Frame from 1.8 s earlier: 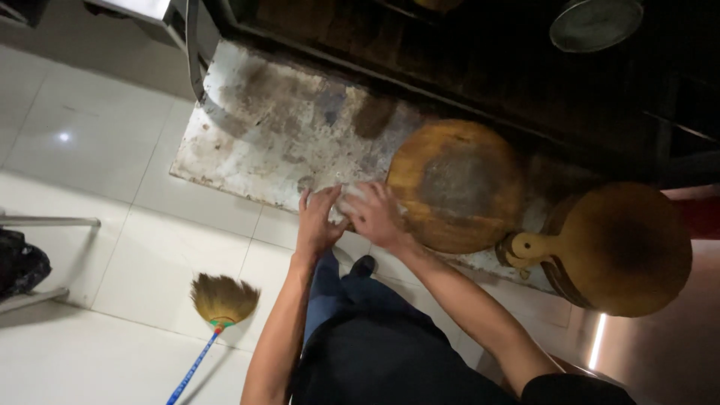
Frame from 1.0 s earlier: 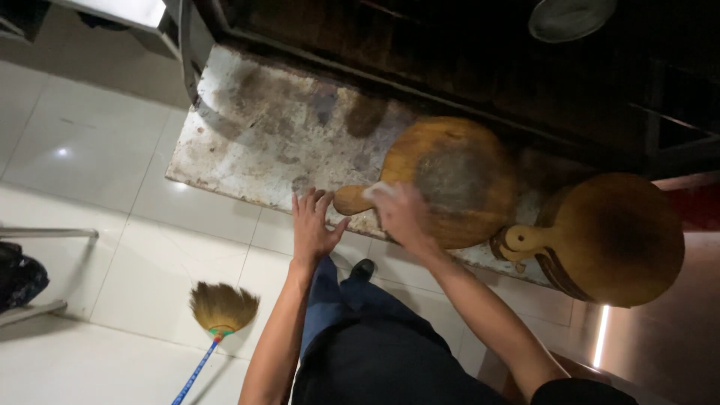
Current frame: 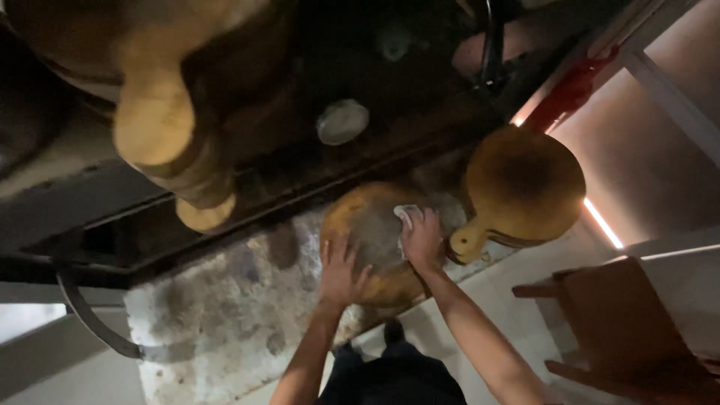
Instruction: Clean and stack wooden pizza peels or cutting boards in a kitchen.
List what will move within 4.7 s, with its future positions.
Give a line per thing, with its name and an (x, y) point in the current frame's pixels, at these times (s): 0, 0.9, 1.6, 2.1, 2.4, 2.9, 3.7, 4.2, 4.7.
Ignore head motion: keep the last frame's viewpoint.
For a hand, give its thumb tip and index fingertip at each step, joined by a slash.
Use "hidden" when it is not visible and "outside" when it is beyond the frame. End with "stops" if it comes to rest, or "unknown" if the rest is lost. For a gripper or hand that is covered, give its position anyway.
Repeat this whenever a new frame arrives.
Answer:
pale wiping cloth: (407, 222) (263, 290) (253, 358) (254, 334) stops
left hand: (369, 267)/(357, 240) (261, 298)/(247, 284) (219, 355)/(225, 347) (237, 334)/(206, 336) (299, 281)/(281, 273) (333, 245)/(309, 234) (321, 260)/(303, 257) (323, 289)/(319, 285) (335, 324)/(336, 315)
right hand: (405, 218)/(405, 209) (268, 292)/(261, 284) (241, 337)/(240, 326) (266, 292)/(266, 287) (329, 233)/(330, 231) (414, 201)/(417, 194) (402, 202)/(419, 193) (465, 203)/(444, 196) (428, 226)/(414, 197)

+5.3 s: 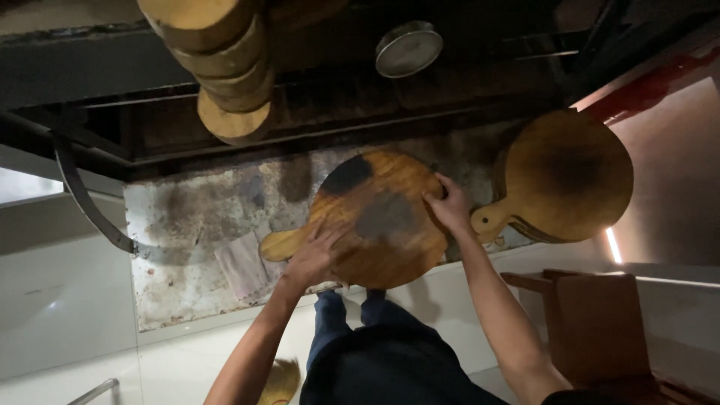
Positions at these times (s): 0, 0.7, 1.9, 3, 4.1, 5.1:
round wooden pizza peel with scorch marks: (379, 218) (379, 219) (372, 231) (372, 231) (372, 231) (386, 236)
pale wiping cloth: (245, 266) (245, 266) (223, 276) (233, 243) (380, 224) (358, 217)
left hand: (345, 289)/(361, 241) (352, 284)/(360, 235) (223, 286)/(204, 286) (225, 259)/(217, 257) (374, 221)/(375, 199) (335, 231)/(330, 214)
right hand: (425, 193)/(437, 174) (418, 197)/(432, 173) (222, 271)/(210, 252) (234, 234)/(235, 226) (395, 218)/(388, 202) (369, 233)/(356, 211)

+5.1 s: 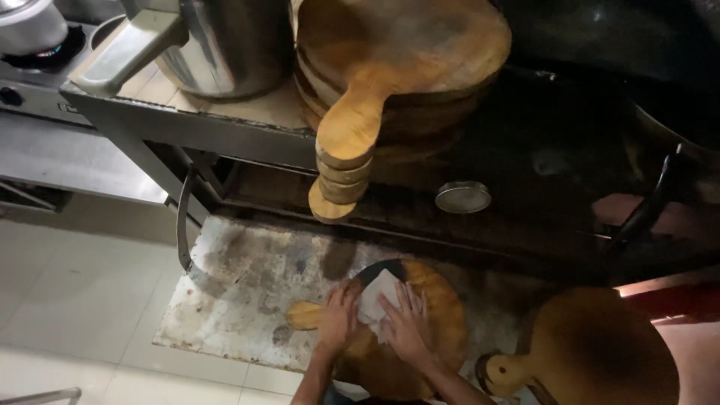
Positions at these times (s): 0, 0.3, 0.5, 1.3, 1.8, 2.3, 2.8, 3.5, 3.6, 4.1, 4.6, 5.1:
round wooden pizza peel with scorch marks: (399, 328) (398, 329) (406, 329) (405, 325) (395, 323) (395, 322) (391, 322) (393, 321) (393, 321) (393, 321) (408, 327) (419, 320)
pale wiping cloth: (379, 300) (400, 272) (395, 270) (364, 285) (451, 290) (423, 272) (429, 278) (294, 316) (282, 323) (323, 315) (455, 306) (425, 309)
left hand: (354, 305)/(355, 287) (351, 303)/(350, 293) (347, 297)/(345, 288) (342, 296)/(341, 284) (379, 288)/(384, 270) (383, 289)/(390, 270) (370, 280)/(377, 267) (263, 307)/(266, 298) (261, 312)/(263, 304) (304, 308)/(304, 298) (389, 307)/(396, 286) (376, 313)/(386, 289)
right hand: (384, 319)/(380, 294) (406, 282)/(406, 261) (387, 286)/(387, 267) (377, 306)/(363, 286) (448, 312)/(448, 286) (415, 295)/(417, 270) (421, 296)/(422, 274) (314, 326)/(291, 314) (300, 329)/(280, 316) (342, 323)/(329, 310) (455, 326)/(459, 302) (420, 333)/(420, 308)

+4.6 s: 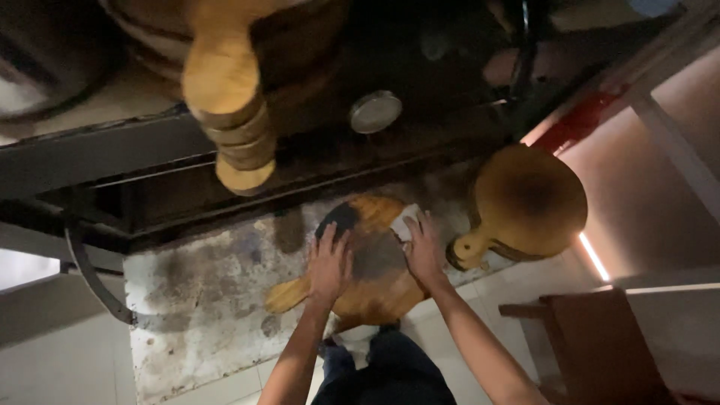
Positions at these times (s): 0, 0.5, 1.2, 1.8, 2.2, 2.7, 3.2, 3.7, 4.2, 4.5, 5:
round wooden pizza peel with scorch marks: (372, 260) (379, 250) (369, 245) (376, 249) (368, 249) (373, 249) (367, 249) (369, 251) (368, 258) stops
pale wiping cloth: (406, 223) (379, 237) (353, 279) (427, 264) (379, 280) (379, 269) (422, 245) (347, 255) (241, 291) (226, 307) (223, 311)
left hand: (348, 251)/(346, 230) (340, 263)/(339, 237) (321, 288)/(321, 266) (391, 273)/(392, 252) (372, 268)/(371, 247) (350, 274)/(346, 251) (371, 263)/(369, 243) (313, 280)/(305, 262) (225, 295)/(221, 288) (183, 316)/(185, 303) (171, 343)/(164, 316)
right hand: (413, 240)/(408, 218) (385, 260)/(376, 238) (366, 306)/(348, 288) (439, 291)/(432, 263) (388, 309)/(382, 284) (382, 295)/(374, 280) (423, 266)/(419, 247) (344, 271)/(336, 262) (217, 315)/(211, 302) (196, 307)/(187, 314) (204, 312)/(204, 310)

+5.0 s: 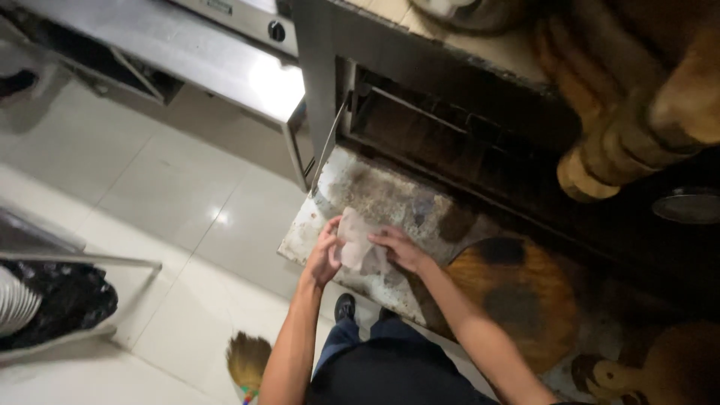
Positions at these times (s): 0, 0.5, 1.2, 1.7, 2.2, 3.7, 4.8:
round wooden pizza peel with scorch marks: (509, 304) (509, 304) (509, 304) (509, 304) (509, 304) (554, 312) outside
pale wiping cloth: (359, 242) (356, 241) (395, 213) stops
left hand: (342, 240)/(345, 216) (350, 243)/(331, 226) (457, 256)/(452, 235) (514, 283)/(511, 263) (521, 294)/(515, 276) (527, 285)/(501, 260) (694, 331)/(655, 297)
right hand: (370, 237)/(366, 234) (359, 236)/(371, 230) (480, 263)/(486, 260) (550, 305)/(555, 303) (562, 312)/(563, 307) (603, 323)/(634, 323) outside

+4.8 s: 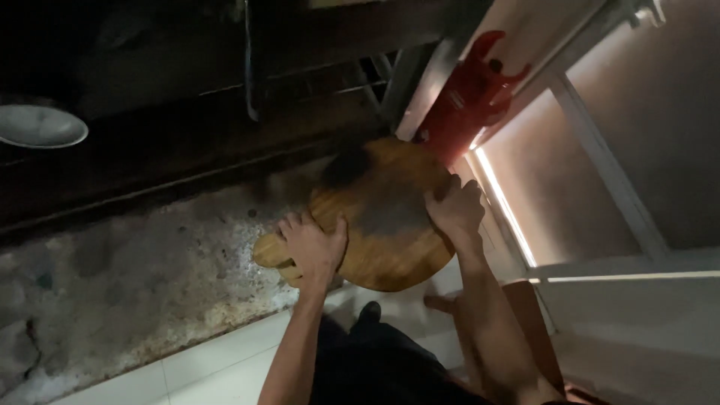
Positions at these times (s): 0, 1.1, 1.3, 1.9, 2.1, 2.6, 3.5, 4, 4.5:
round wooden pizza peel with scorch marks: (385, 214) (399, 200) (401, 201) (399, 204) (403, 200) (399, 191) (404, 191) stops
left hand: (341, 218)/(306, 212) (370, 211)/(337, 216) (370, 210)/(338, 218) (372, 209)/(331, 208) (399, 234)/(345, 201) (357, 247)/(343, 200) (353, 247)/(348, 194) (357, 248)/(349, 197) (366, 251)/(351, 197)
right hand: (425, 192)/(452, 181) (429, 164)/(444, 135) (435, 164)/(443, 135) (440, 166)/(440, 156) (438, 165)/(442, 148) (441, 162)/(439, 145) (444, 161)/(445, 146) (444, 161)/(446, 146) (455, 168)/(453, 150)

